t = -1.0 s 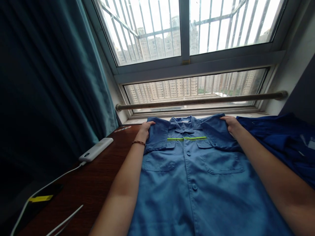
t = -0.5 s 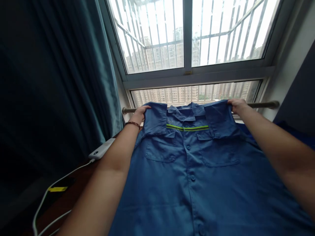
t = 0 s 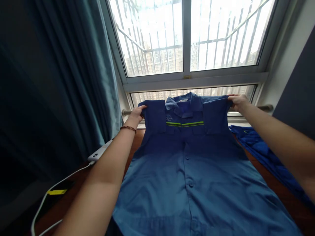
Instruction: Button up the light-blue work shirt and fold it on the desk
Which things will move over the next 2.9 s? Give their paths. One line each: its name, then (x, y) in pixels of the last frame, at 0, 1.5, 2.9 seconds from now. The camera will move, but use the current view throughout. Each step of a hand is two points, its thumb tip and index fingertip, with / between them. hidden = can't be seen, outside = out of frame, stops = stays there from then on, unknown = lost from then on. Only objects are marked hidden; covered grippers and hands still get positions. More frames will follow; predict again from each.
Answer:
light-blue work shirt: (188, 161) (200, 224) (196, 231)
left hand: (148, 107)/(147, 106) (133, 195)/(140, 185) outside/(78, 230)
right hand: (227, 98)/(226, 97) (282, 198)/(260, 188) outside

